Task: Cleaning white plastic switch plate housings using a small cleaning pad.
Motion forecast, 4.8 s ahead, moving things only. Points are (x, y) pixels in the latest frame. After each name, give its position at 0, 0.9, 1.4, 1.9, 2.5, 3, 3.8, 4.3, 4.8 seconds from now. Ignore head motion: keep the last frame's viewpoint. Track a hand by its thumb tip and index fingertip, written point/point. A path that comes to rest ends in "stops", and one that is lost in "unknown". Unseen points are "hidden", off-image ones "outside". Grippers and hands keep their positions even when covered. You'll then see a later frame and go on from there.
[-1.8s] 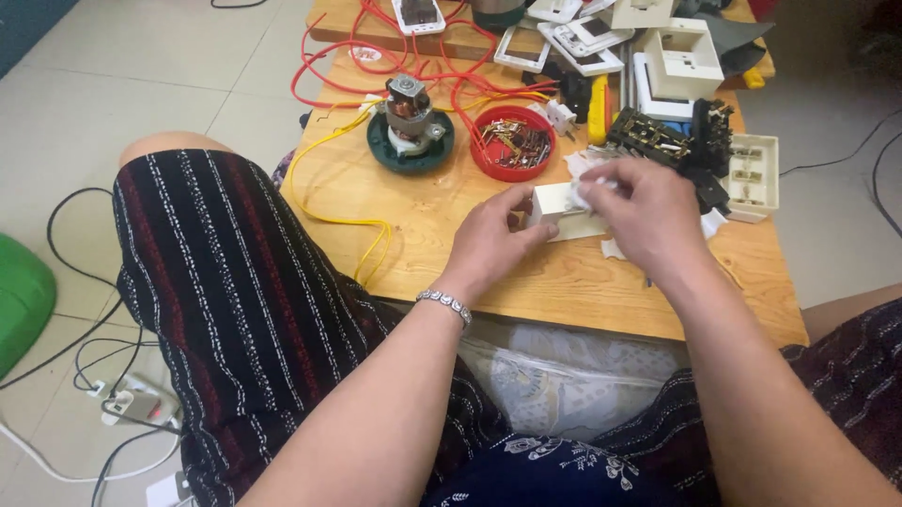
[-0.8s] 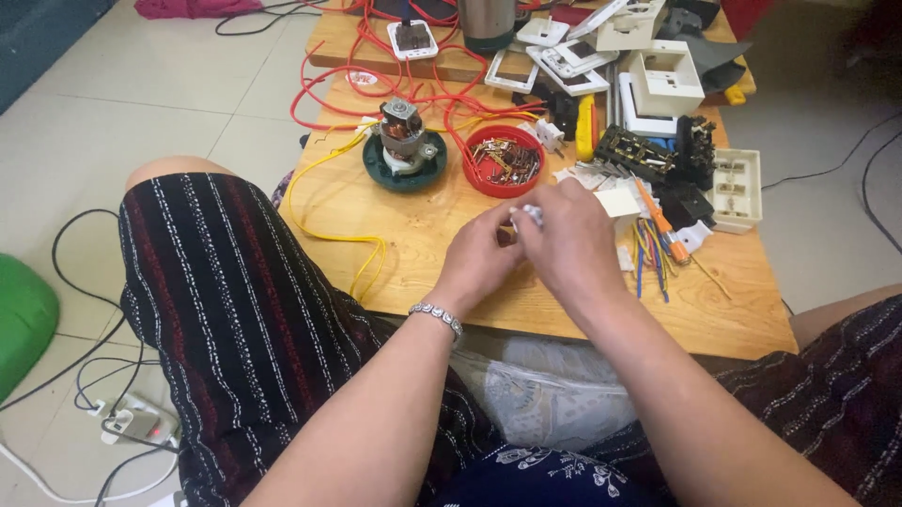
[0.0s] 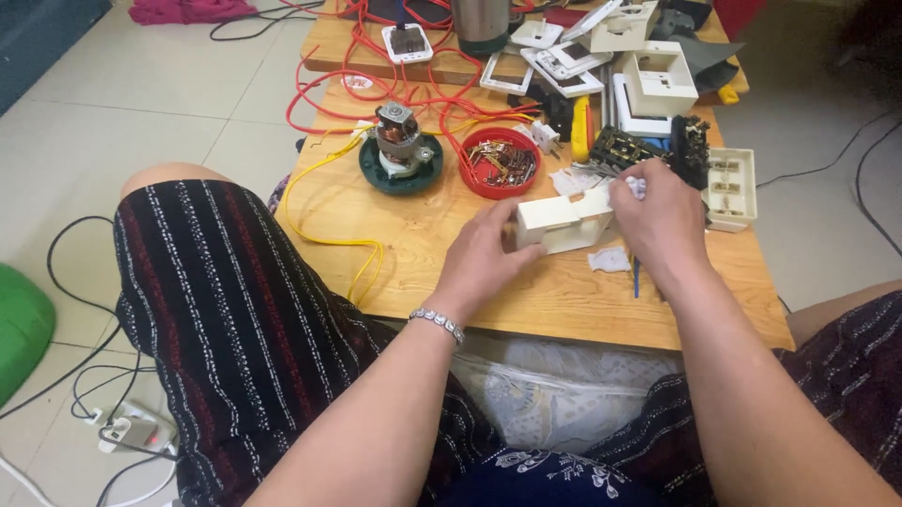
white plastic switch housing box: (567, 221) (548, 218) (533, 230) (532, 230) (543, 224) (555, 194) (550, 212) (547, 214) (562, 210)
small crumpled white cleaning pad: (634, 187) (582, 200) (560, 215) (556, 217) (575, 206) (596, 159) (577, 178) (568, 179) (614, 169)
left hand: (544, 253)/(526, 204) (545, 238)/(534, 202) (539, 243)/(533, 209) (538, 245)/(531, 211) (547, 245)/(533, 212) (560, 222)/(539, 180) (565, 235)/(549, 200) (558, 237)/(545, 196) (567, 235)/(547, 176)
right hand: (617, 189)/(619, 186) (564, 202)/(572, 187) (543, 214)/(554, 208) (540, 218)/(548, 213) (560, 205)/(569, 205) (565, 160)/(577, 151) (553, 182)/(572, 174) (542, 180)/(564, 178) (593, 160)/(600, 158)

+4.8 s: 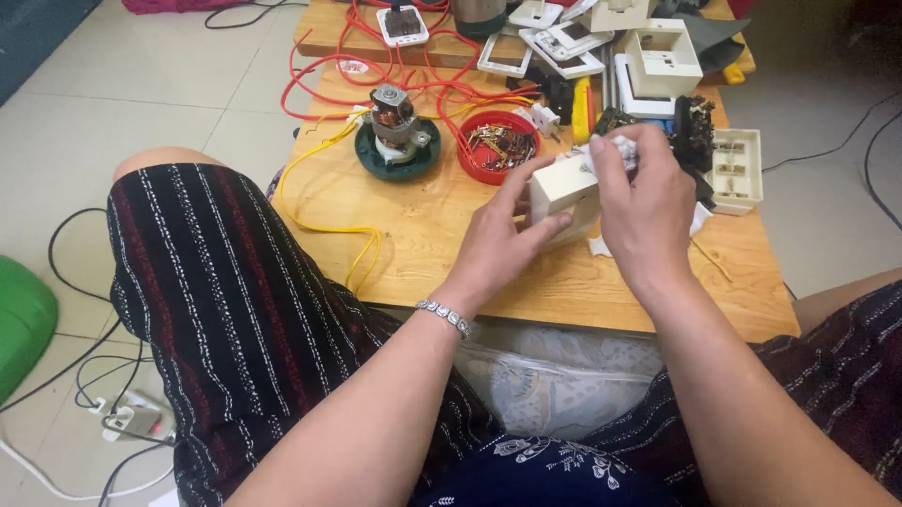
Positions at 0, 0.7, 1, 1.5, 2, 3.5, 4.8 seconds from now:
white plastic switch housing box: (567, 196) (559, 190) (560, 193) (549, 203) (555, 202) stops
small crumpled white cleaning pad: (620, 152) (643, 139) (600, 160) (564, 192) (611, 168) (608, 165) (541, 192)
left hand: (571, 221)/(550, 161) (562, 210)/(541, 165) (545, 222)/(525, 170) (533, 237)/(524, 192) (547, 227)/(529, 193) stops
right hand: (598, 144)/(606, 142) (640, 129)/(637, 126) (614, 139)/(603, 145) (554, 192)/(553, 178) (594, 176)/(601, 164) (606, 161)/(612, 160) (539, 200)/(534, 189)

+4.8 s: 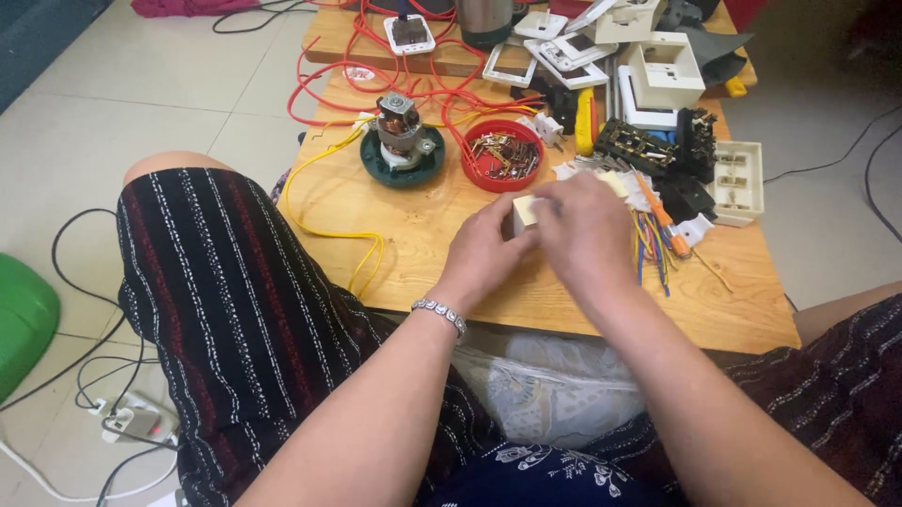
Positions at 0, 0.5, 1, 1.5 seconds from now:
small crumpled white cleaning pad: (544, 201) (619, 182) (552, 206) (600, 182)
right hand: (542, 209)/(537, 198) (603, 183)/(602, 172) (549, 208)/(543, 197) (595, 184)/(593, 178)

